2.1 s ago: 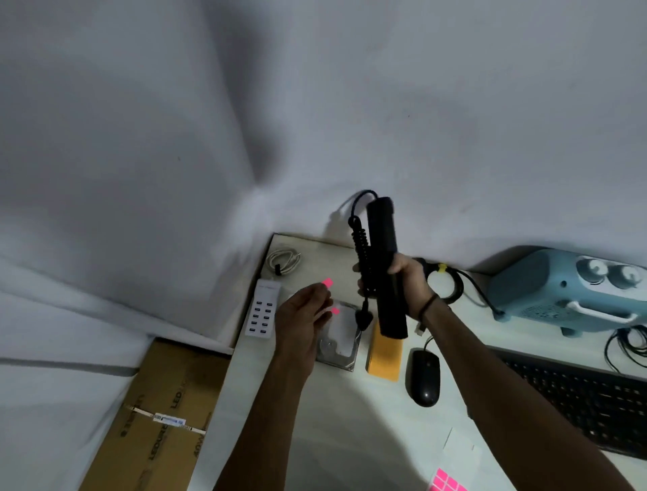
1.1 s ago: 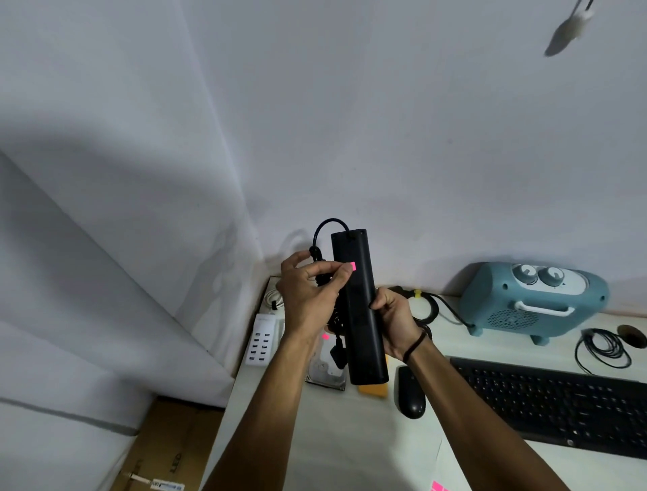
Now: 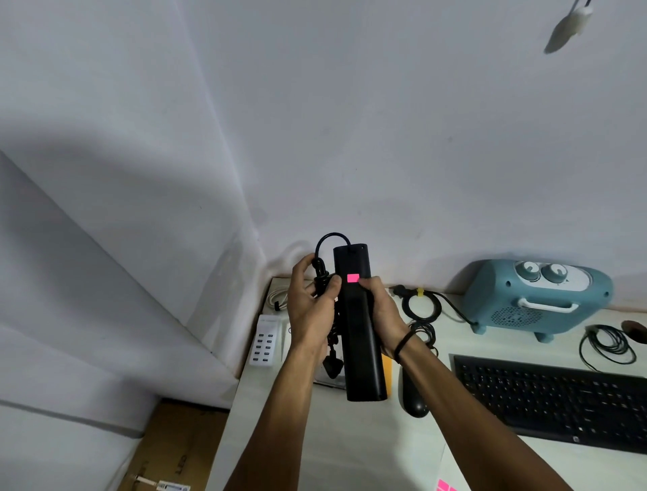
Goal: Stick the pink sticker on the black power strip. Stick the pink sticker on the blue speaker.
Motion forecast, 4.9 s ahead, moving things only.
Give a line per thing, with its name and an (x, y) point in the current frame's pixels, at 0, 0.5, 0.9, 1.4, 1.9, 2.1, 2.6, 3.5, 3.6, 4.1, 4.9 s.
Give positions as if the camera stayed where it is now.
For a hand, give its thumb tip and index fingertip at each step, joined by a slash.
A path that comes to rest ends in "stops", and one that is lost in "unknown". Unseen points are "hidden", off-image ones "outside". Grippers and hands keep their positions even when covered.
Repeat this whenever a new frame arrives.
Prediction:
black power strip: (359, 322) (346, 315) (347, 318) (350, 297) (350, 300) (350, 299) (351, 306) stops
sheet of pink stickers: (447, 483) (447, 483) (447, 483) (447, 483) (447, 483) (447, 483) (447, 483) outside outside outside outside
left hand: (337, 278)/(318, 255) (343, 279)/(343, 284) (337, 284)/(336, 279) (332, 282)/(331, 287) (327, 290)/(331, 298) (328, 289)/(332, 298) (369, 334)/(377, 342) (444, 486)/outside outside outside outside
right hand: (358, 278)/(340, 297) (327, 321)/(337, 297) (349, 318)/(357, 311) (363, 316)/(364, 286) (363, 314)/(366, 285) (363, 316)/(362, 280) (385, 357)/(392, 334) outside outside outside outside

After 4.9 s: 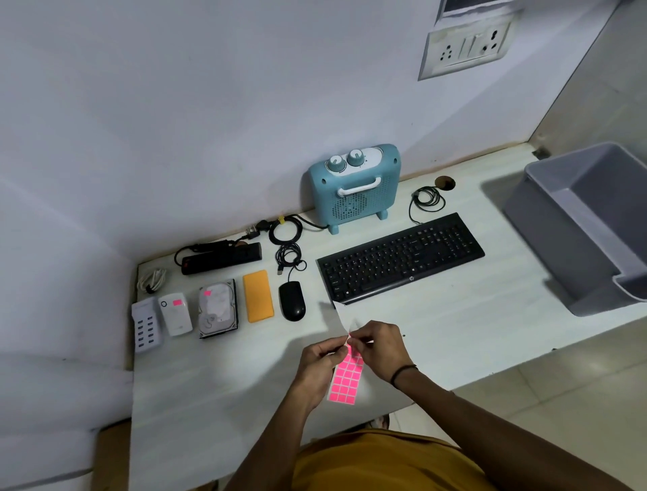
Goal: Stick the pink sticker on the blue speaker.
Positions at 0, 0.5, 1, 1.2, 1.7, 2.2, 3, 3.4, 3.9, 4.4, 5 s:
small pink sticker: hidden (369, 335) (338, 336) (337, 333) (349, 296) (332, 177) (339, 152) (360, 175) (345, 85) (362, 50) outside
blue speaker-like heater with knobs: (355, 187) (355, 187) (355, 187) (355, 187) (355, 187) (355, 187) (369, 189) (379, 182) (360, 178) (359, 134) (348, 122)
left hand: (345, 352)/(349, 341) (332, 367)/(333, 364) (330, 342)/(333, 342) (333, 336)/(338, 335) (350, 304)/(353, 302) (334, 176)/(332, 177) (342, 150)/(335, 162) (359, 177)/(351, 174) (338, 89)/(337, 82) (381, 6)/(387, 5) (369, 36)/(372, 37)
right hand: (351, 340)/(350, 337) (370, 336)/(369, 337) (341, 341)/(337, 342) (338, 335)/(334, 339) (349, 295)/(346, 298) (391, 163)/(389, 181) (405, 154)/(391, 166) (412, 149)/(395, 168) (415, 182)/(411, 151) (430, 145)/(432, 89) (419, 137)/(426, 72)

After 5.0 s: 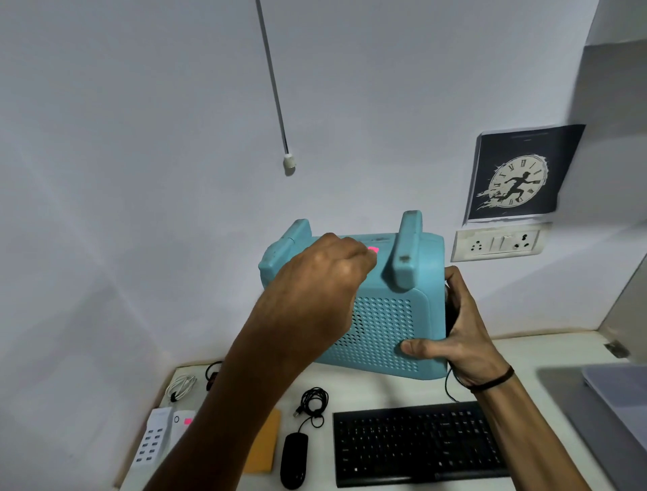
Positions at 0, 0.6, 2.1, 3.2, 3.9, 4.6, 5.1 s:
blue speaker-like heater with knobs: (362, 304) (359, 303) (371, 243) (371, 322) (374, 335) (366, 321) (366, 322)
left hand: (353, 277)/(358, 275) (332, 271)/(337, 228) (342, 307)/(314, 275) (350, 358)/(338, 327) (350, 368)/(339, 337) (302, 344)/(307, 345) (282, 327)/(284, 325)
right hand: (402, 348)/(421, 288) (400, 348)/(416, 289) (333, 362)/(327, 365) (423, 340)/(417, 338) (413, 358)/(414, 357) (310, 345)/(303, 342) (344, 349)/(346, 307)

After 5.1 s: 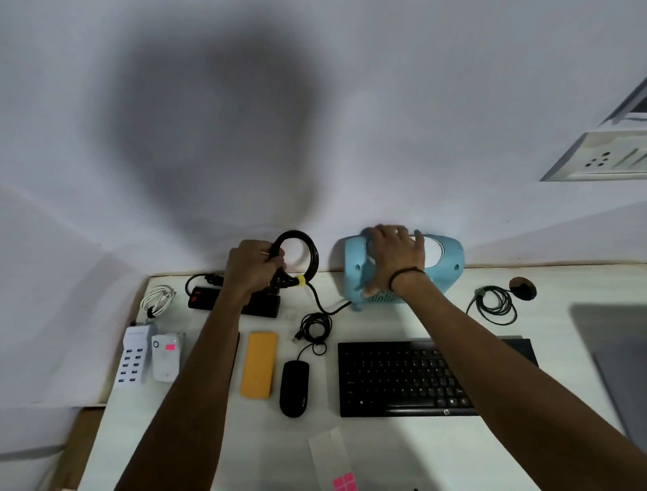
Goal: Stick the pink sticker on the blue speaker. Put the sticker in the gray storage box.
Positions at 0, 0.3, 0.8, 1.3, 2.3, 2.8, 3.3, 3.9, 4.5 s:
blue speaker-like heater with knobs: (402, 266) (405, 270) (416, 272) (407, 271) (403, 278) stops
black keyboard: (435, 378) (435, 378) (435, 378) (435, 378) (435, 378) (442, 379) (461, 385) (453, 399) (452, 369)
left hand: (280, 259)/(282, 256) (307, 240)/(304, 237) (389, 229)/(391, 223) (399, 226)/(405, 226) (348, 482)/(346, 468) (362, 384)/(331, 383) (358, 351)/(358, 368) (347, 400)/(351, 378) (354, 359)/(351, 358)
right hand: (364, 292)/(368, 233) (377, 303)/(372, 245) (377, 298)/(377, 245) (376, 296)/(378, 240) (394, 475)/(399, 453) (465, 429)/(457, 345) (477, 396)/(462, 350) (471, 432)/(459, 410) (444, 347)/(451, 347)

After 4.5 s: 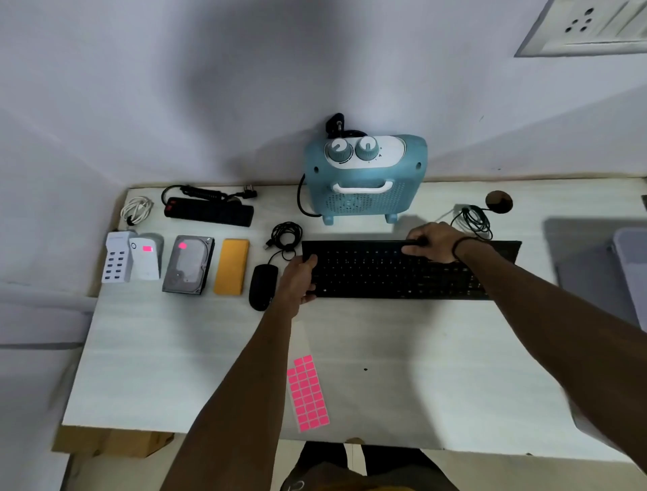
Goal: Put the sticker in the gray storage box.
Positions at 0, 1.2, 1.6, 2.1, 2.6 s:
sheet of pink stickers: (305, 383) (315, 371) (316, 360) (437, 305) outside
black keyboard: (407, 269) (395, 294) stops
left hand: (314, 258)/(313, 260) (283, 379)/(278, 366) (291, 385)/(280, 372) (431, 351)/(451, 351) outside
right hand: (401, 249)/(410, 251) (302, 374)/(322, 363) (298, 384)/(299, 387) (456, 363)/(455, 359) outside

